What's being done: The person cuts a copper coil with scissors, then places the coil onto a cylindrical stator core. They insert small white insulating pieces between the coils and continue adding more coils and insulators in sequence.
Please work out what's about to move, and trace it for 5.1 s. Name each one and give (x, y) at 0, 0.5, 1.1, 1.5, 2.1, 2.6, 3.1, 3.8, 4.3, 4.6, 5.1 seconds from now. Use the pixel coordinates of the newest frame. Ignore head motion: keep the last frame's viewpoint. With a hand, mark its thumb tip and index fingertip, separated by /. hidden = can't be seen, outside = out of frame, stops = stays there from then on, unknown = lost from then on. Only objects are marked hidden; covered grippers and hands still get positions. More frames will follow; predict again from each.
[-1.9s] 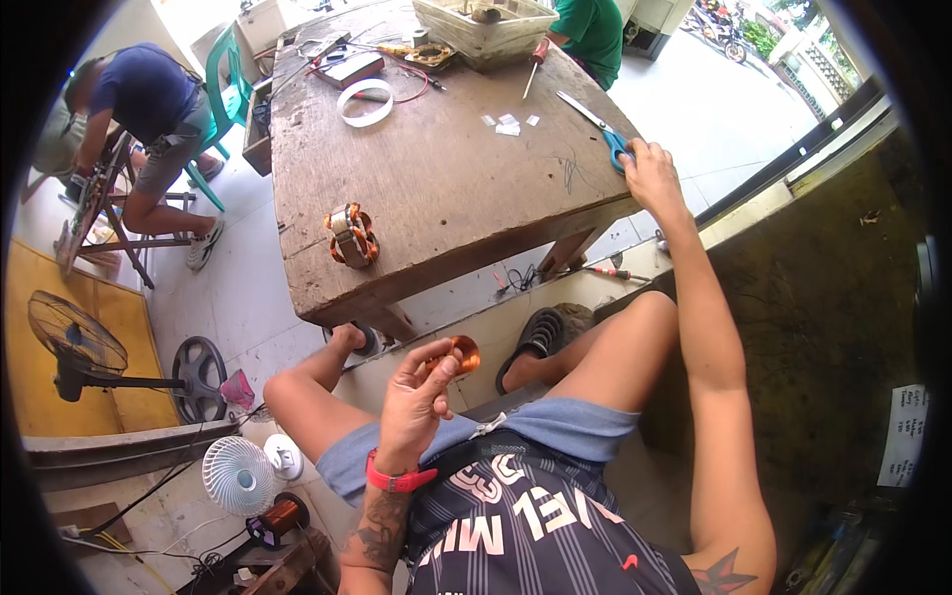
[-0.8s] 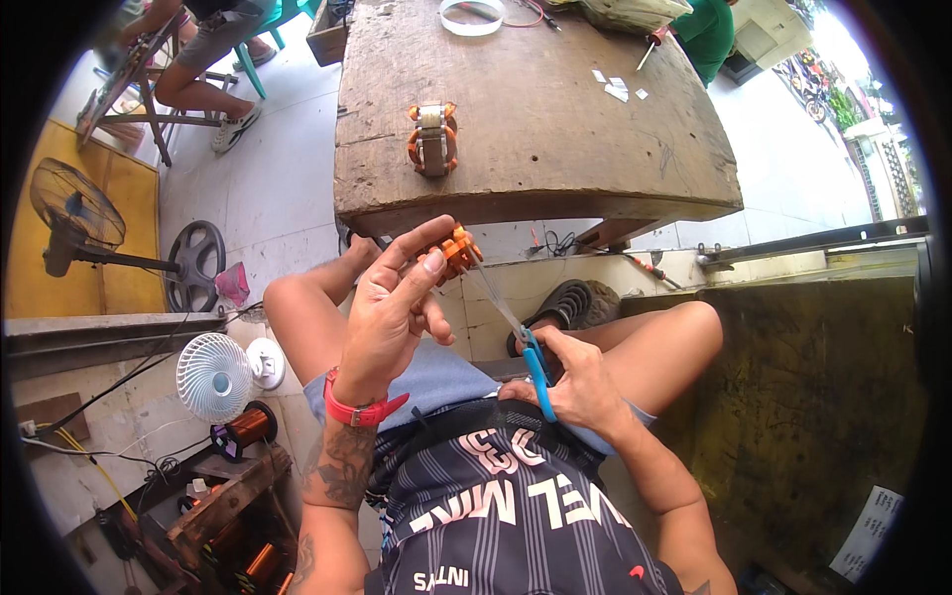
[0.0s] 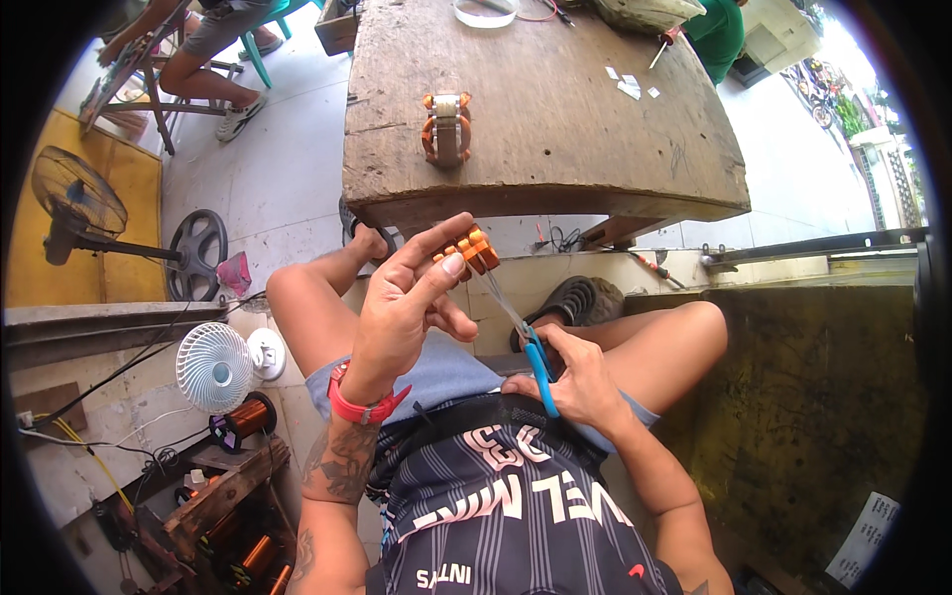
blue-handled scissors: (528, 335) (522, 332) (518, 347) (522, 342) (522, 336) (526, 341) (520, 360) (518, 353) (590, 331) (726, 160) (718, 148)
copper wire coil: (485, 248) (493, 262) (472, 236) (476, 238) (507, 262) (494, 251) (474, 233) (505, 267) (504, 267) (496, 262) (517, 257)
copper wire coil: (473, 256) (479, 271) (458, 250) (464, 252) (498, 276) (484, 261) (467, 249) (501, 285) (492, 275) (490, 271) (521, 264)
copper wire coil: (460, 263) (464, 275) (450, 262) (455, 262) (482, 284) (470, 271) (460, 264) (490, 297) (481, 281) (477, 278) (498, 269)
copper wire coil: (445, 265) (449, 275) (444, 272) (445, 274) (469, 289) (460, 281) (453, 274) (480, 306) (469, 288) (464, 285) (480, 273)
left hand: (450, 257)/(464, 225) (460, 272)/(471, 235) (427, 253)/(444, 223) (428, 256)/(447, 226) (462, 280)/(483, 245) (445, 275)/(464, 240) (420, 268)/(447, 236) (463, 289)/(487, 270) (448, 282)/(465, 248) (455, 279)/(456, 240) (491, 285)/(483, 229)
right hand: (501, 390)/(531, 345) (497, 384)/(516, 352) (496, 404)/(521, 352) (498, 399)/(524, 353) (497, 394)/(521, 343) (498, 399)/(517, 354) (498, 413)/(520, 367) (493, 408)/(515, 359) (568, 349)/(580, 305) (733, 190)/(738, 175) (517, 281)/(526, 263)

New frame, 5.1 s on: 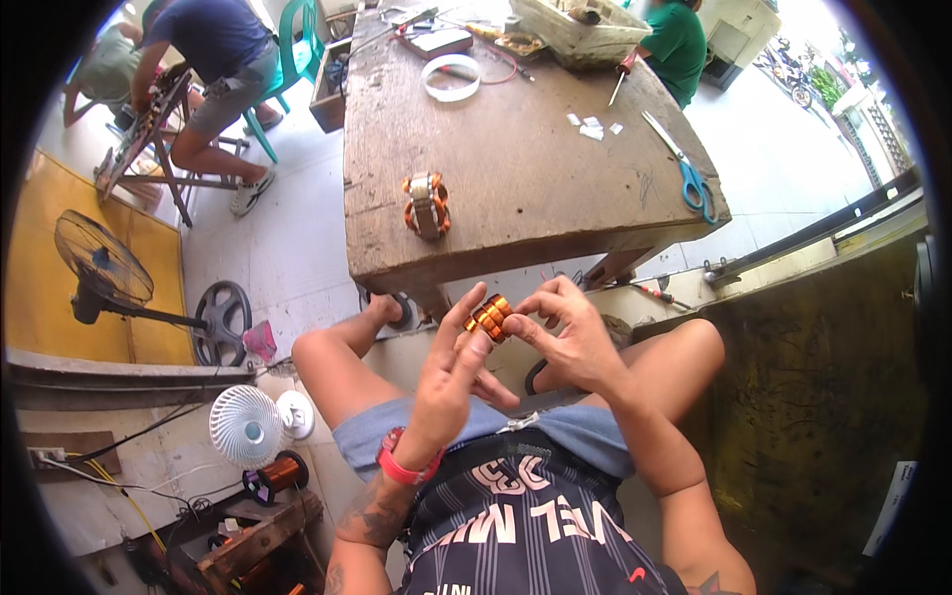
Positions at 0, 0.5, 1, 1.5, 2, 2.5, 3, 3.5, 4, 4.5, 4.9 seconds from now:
copper wire coil: (503, 309) (518, 277) (509, 236) (500, 198) (491, 162) (475, 163) (466, 164) (464, 163) (489, 154) (483, 172) (454, 217)
copper wire coil: (494, 317) (491, 240) (488, 177) (485, 129) (492, 136) stops
copper wire coil: (485, 323) (490, 238) (493, 168) (495, 115) stops
copper wire coil: (474, 327) (485, 237) (494, 156) (501, 92) stops
left hand: (478, 337)/(471, 288) (557, 320)/(478, 229) (514, 369)/(491, 305) (503, 377)/(510, 310) (459, 158)/(486, 126) (462, 165)/(475, 147) (455, 156)/(465, 140) (448, 155)/(450, 143) (468, 189)/(456, 130) (517, 270)/(522, 266) (369, 297)/(376, 282)
right hand: (506, 331)/(515, 313) (509, 288)/(490, 279) (497, 89)/(508, 82) (486, 150)/(496, 136) (493, 166)/(488, 177) (470, 177)/(469, 183) (472, 179)/(461, 175) (470, 181)/(462, 168) (497, 171)/(477, 164) (492, 192)/(484, 172) (478, 238)/(471, 225)

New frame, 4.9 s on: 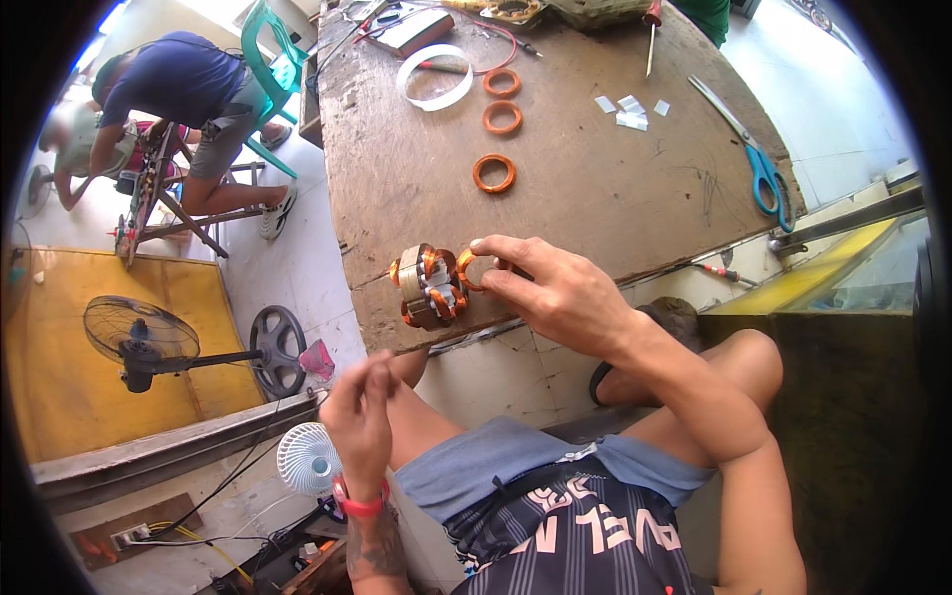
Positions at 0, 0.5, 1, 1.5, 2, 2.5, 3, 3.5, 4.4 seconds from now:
copper wire coil: (473, 271) (476, 275) (452, 270) (446, 276) (435, 267) (436, 264) (432, 265) (436, 264) hidden
left hand: (395, 374)/(400, 356) (398, 323)/(410, 295) (394, 310)/(403, 287) (403, 310)/(409, 281) (413, 320)/(426, 287) (419, 318)/(421, 278) (390, 321)/(400, 282) (393, 324)/(405, 284) (390, 314)/(387, 285)
right hand: (506, 291)/(494, 279) (507, 300)/(496, 284) (488, 301)/(476, 283) (490, 308)/(475, 288) (479, 311)/(459, 288) (474, 311)/(459, 292) (452, 306)/(447, 282) (485, 309)/(462, 286) (491, 250)/(475, 237)

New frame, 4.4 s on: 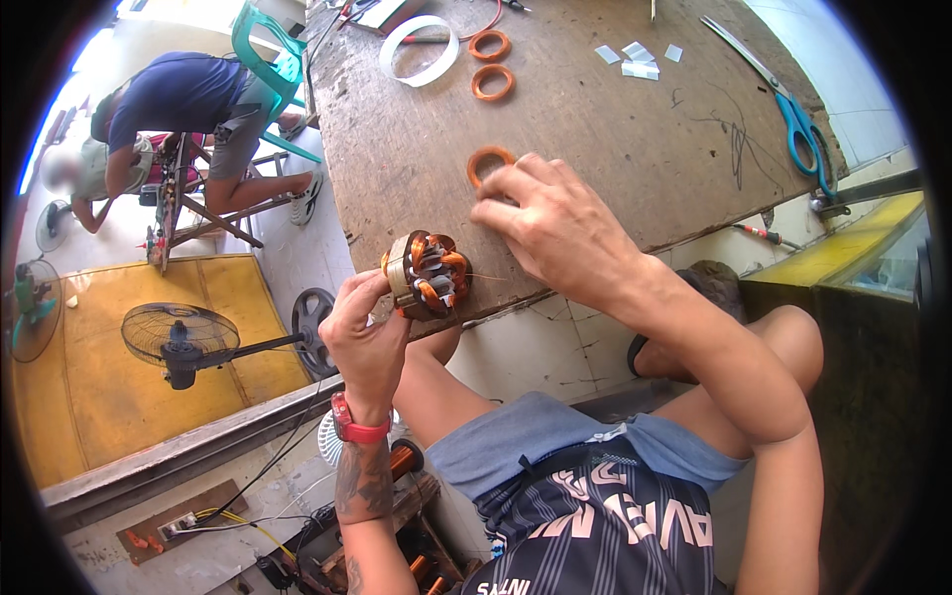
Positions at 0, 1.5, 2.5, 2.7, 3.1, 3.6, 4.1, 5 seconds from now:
small white insulating piece: hidden hidden hidden (615, 195) (624, 306) (558, 308) (550, 321) (550, 332)
small white insulating piece: hidden hidden (676, 227) (672, 221) (657, 169) hidden hidden hidden
left hand: (401, 300)/(394, 272) (405, 283)/(396, 252) (635, 205)/(633, 144) (620, 274)/(613, 202) (611, 311)/(610, 283) (557, 326)/(543, 297) (543, 339)/(531, 308) (541, 343)/(529, 327)
right hand: (494, 228)/(474, 216) (495, 226)/(511, 213) (695, 240)/(689, 219) (688, 227)/(683, 212) (671, 183)/(659, 162) (573, 307)/(560, 285) (571, 336)/(560, 310) (559, 338)/(555, 317)

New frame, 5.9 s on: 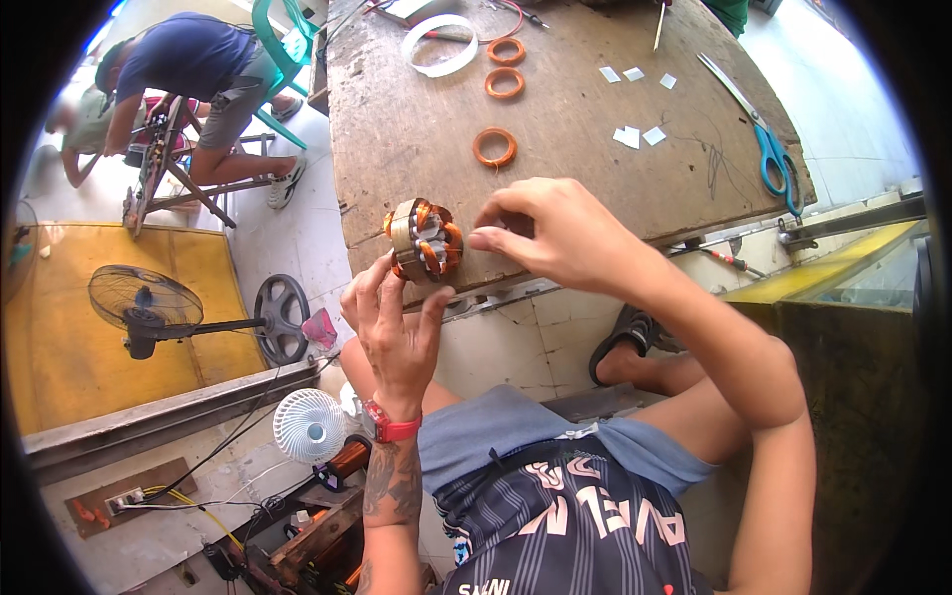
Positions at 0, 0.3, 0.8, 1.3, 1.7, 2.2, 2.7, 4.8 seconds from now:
small white insulating piece: hidden hidden hidden (444, 218) (444, 226) (444, 237) (445, 249) (438, 264)
left hand: (452, 296)/(409, 271) (440, 290)/(412, 271) (439, 287)/(405, 266) (453, 284)/(410, 261) (429, 282)/(407, 253) (425, 285)/(410, 252) (426, 284)/(412, 248) (432, 293)/(405, 265)
right hand: (484, 236)/(492, 223) (460, 252)/(476, 227) (459, 225)/(458, 208) (466, 222)/(474, 206) (495, 228)/(488, 213) (468, 277)/(448, 249) (467, 266)/(456, 238) (474, 292)/(450, 261)

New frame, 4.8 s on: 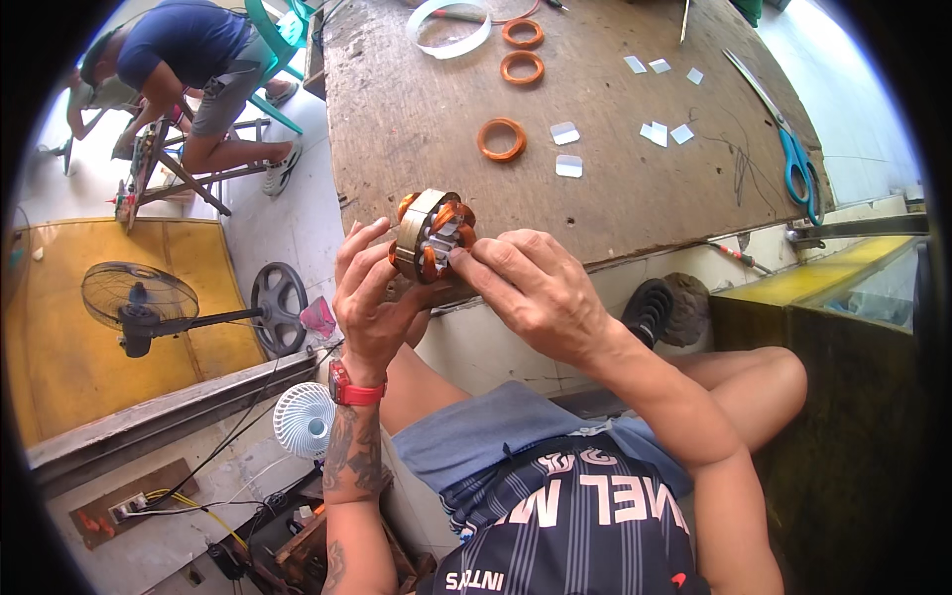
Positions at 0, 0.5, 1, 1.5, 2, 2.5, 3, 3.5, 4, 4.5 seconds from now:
cylindrical stator core: (431, 235) (434, 226) (434, 226) (434, 226) (433, 228) (431, 231) (425, 230) (428, 218) stops
small white insulating piece: hidden (404, 319) (461, 359) (537, 198) hidden hidden hidden hidden (463, 200) (457, 191)
left hand: (441, 284)/(413, 255) (397, 331)/(385, 311) (447, 366)/(443, 352) (387, 227)/(376, 202) (421, 234)/(422, 202) (417, 232)/(424, 204) (374, 223)/(372, 196) (430, 220)/(426, 171) (441, 214)/(407, 145) (439, 215)/(410, 148)
right hand: (488, 286)/(464, 253) (499, 336)/(476, 304) (484, 378)/(471, 361) (542, 222)/(547, 204) (463, 228)/(475, 197) (461, 225)/(470, 198) (458, 226)/(463, 196) (457, 215)/(468, 185) (478, 226)/(481, 199) (472, 215)/(470, 190)

